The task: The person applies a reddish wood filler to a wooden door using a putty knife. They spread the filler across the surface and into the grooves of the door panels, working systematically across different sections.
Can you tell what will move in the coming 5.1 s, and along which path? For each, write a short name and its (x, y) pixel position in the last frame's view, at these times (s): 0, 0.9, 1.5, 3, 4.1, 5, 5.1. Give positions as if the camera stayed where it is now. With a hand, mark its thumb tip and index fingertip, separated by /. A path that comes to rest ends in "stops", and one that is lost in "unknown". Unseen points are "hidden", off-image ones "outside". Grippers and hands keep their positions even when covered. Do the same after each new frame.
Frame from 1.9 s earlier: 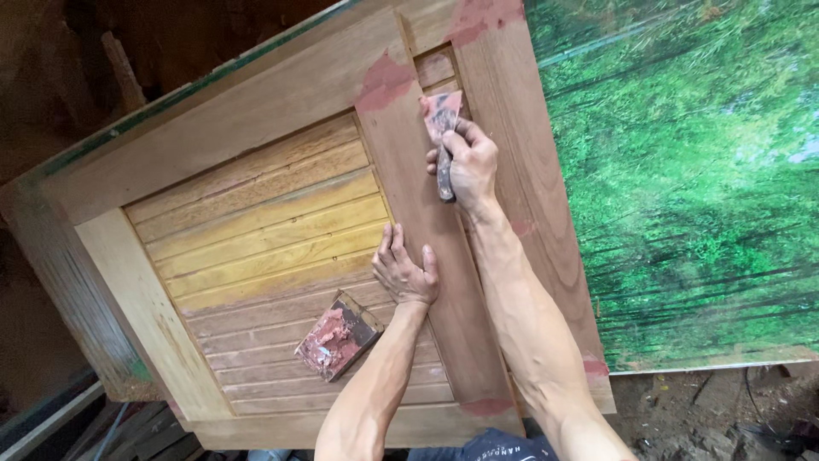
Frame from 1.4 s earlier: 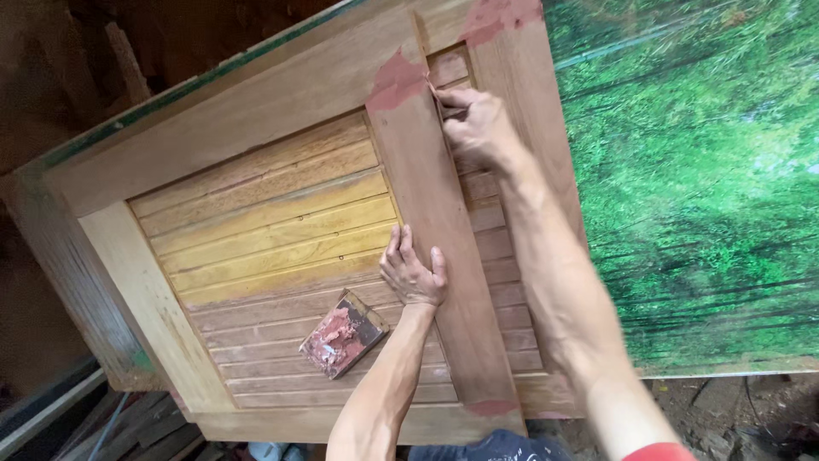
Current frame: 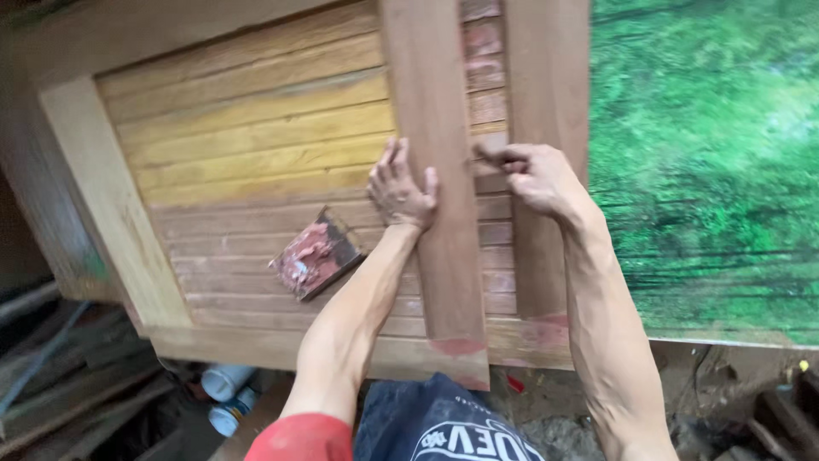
putty knife with dark handle: (490, 156) (298, 270) (305, 291) (312, 284) (142, 229) (99, 119) (110, 123)
wooden block with reddish filler: (316, 256) (280, 249) (291, 253) (272, 265) (225, 280) stops
left hand: (431, 170)/(400, 138) (298, 291)/(277, 279) (307, 287)/(282, 256) (316, 276)/(278, 244) (179, 219)/(154, 199) (165, 220)/(145, 195) (165, 221)/(145, 196)
right hand: (505, 180)/(484, 161) (309, 286)/(294, 267) (301, 309)/(306, 284) (314, 310)/(314, 287) (129, 223)/(133, 205) (92, 115)/(95, 104) (103, 120)/(108, 112)

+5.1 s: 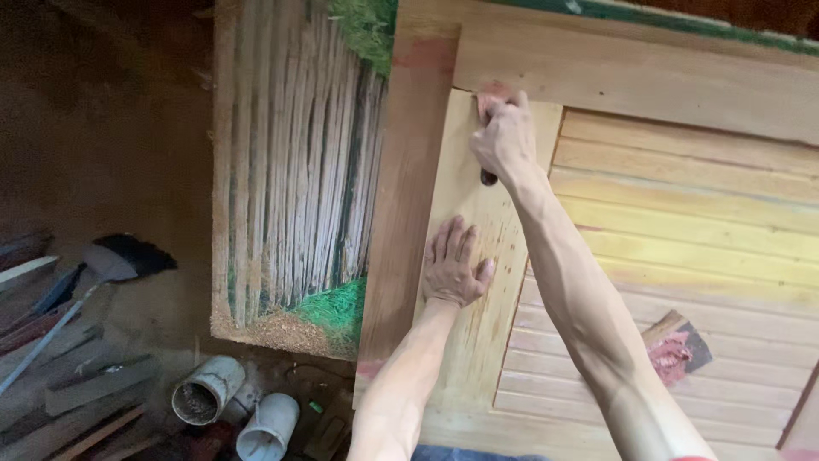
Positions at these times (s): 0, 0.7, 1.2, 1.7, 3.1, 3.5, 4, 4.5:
putty knife with dark handle: (488, 128) (462, 125) (463, 128) (515, 135) (555, 106) (484, 113) (473, 115) (467, 135)
right hand: (490, 124)/(487, 114) (463, 119)/(464, 115) (460, 122)/(456, 117) (506, 130)/(509, 129) (547, 119)/(520, 112) (479, 123)/(478, 101) (468, 111)/(468, 105) (467, 138)/(463, 132)

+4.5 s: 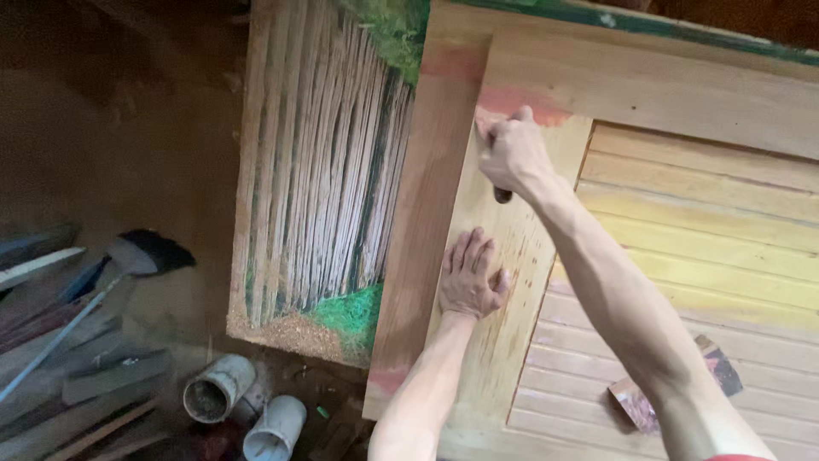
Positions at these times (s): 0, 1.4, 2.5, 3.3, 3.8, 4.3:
putty knife with dark handle: (494, 143) (566, 162) (581, 131) (525, 78) (556, 80) (500, 96)
right hand: (494, 147)/(491, 140) (566, 167)/(568, 156) (604, 105)/(604, 119) (525, 75)/(525, 58) (559, 76)/(555, 72) (510, 73)/(519, 79)

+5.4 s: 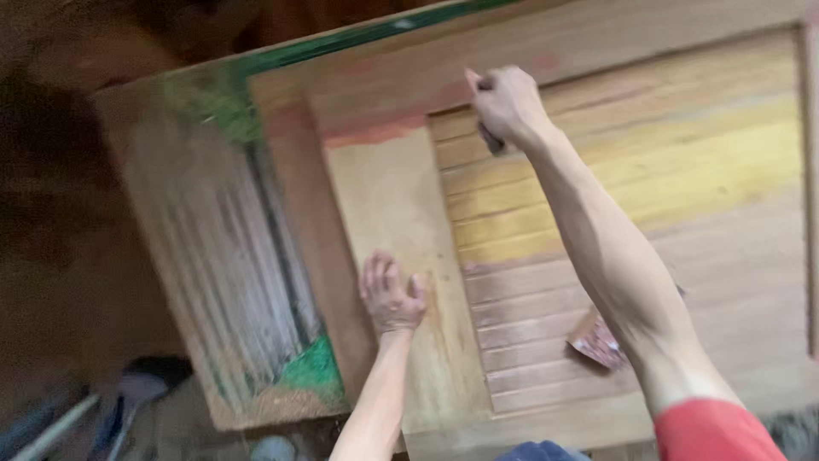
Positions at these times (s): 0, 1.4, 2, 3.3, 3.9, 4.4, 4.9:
putty knife with dark handle: (484, 113) (341, 170) (416, 109) (656, 339) (636, 317) (383, 180) (345, 155)
wooden block with reddish filler: (604, 336) (604, 336) (604, 336) (632, 346) (622, 313) stops
left hand: (414, 276)/(394, 261) (408, 270)/(388, 251) (410, 272)/(391, 253) (604, 375)/(567, 326) (543, 332)/(526, 296) (391, 280)/(385, 287) (393, 283)/(386, 292)
right hand: (472, 80)/(480, 116) (324, 163)/(336, 166) (391, 138)/(388, 133) (658, 360)/(642, 328) (627, 326)/(624, 299) (383, 186)/(372, 158) (340, 150)/(343, 154)

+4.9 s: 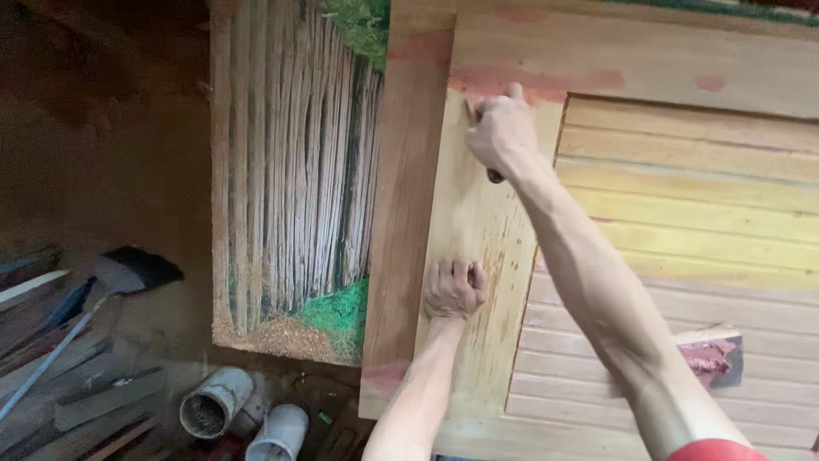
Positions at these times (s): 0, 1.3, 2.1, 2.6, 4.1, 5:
putty knife with dark handle: (481, 125) (471, 67) (572, 94) (520, 194) (509, 242) (512, 290)
left hand: (477, 263)/(467, 269) (474, 261)/(465, 271) (476, 257)/(467, 266) (477, 260)/(466, 265) (452, 311)/(447, 311) (456, 314)/(452, 311)
right hand: (480, 119)/(479, 123) (493, 91)/(455, 86) (590, 120)/(550, 113) (538, 214)/(518, 194) (525, 263)/(512, 244) (504, 281)/(512, 291)

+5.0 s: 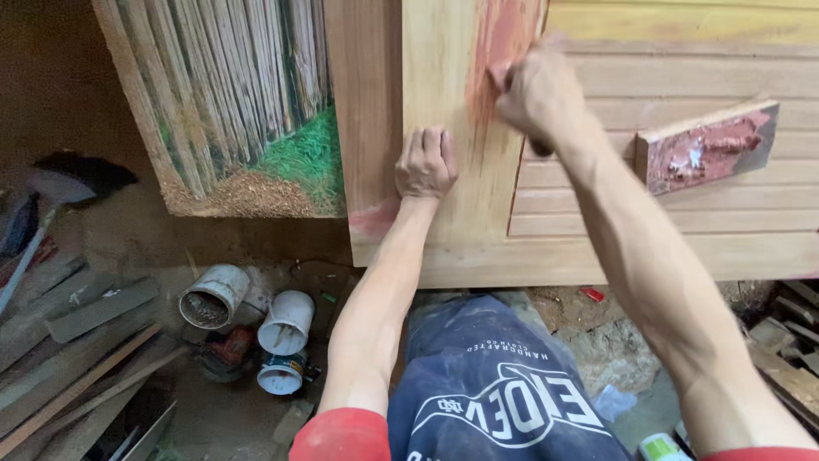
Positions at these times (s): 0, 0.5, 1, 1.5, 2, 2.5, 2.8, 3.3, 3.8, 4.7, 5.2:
putty knife with dark handle: (509, 92) (501, 198) (598, 233) (727, 178) (697, 167) (499, 93) (483, 96) (468, 107) (483, 215) (469, 253) (441, 252)
wooden block with reddish filler: (708, 147) (708, 147) (708, 147) (666, 141) (649, 111) (691, 125) stops
left hand: (445, 134)/(441, 132) (440, 128)/(437, 128) (453, 129)/(448, 128) (612, 208)/(617, 140) (614, 179)/(616, 112) (421, 154)/(415, 153) (416, 149)/(410, 149) (412, 151)/(410, 150) (409, 151)/(407, 148) (418, 181)/(412, 148) (404, 192)/(418, 155)
right hand: (501, 81)/(510, 94) (495, 187)/(494, 193) (594, 243)/(597, 227) (722, 193)/(728, 175) (699, 181)/(700, 166) (516, 115)/(500, 89) (486, 131)/(479, 106) (452, 89)/(470, 106) (469, 202)/(478, 206) (461, 270)/(467, 252) (436, 261)/(439, 254)

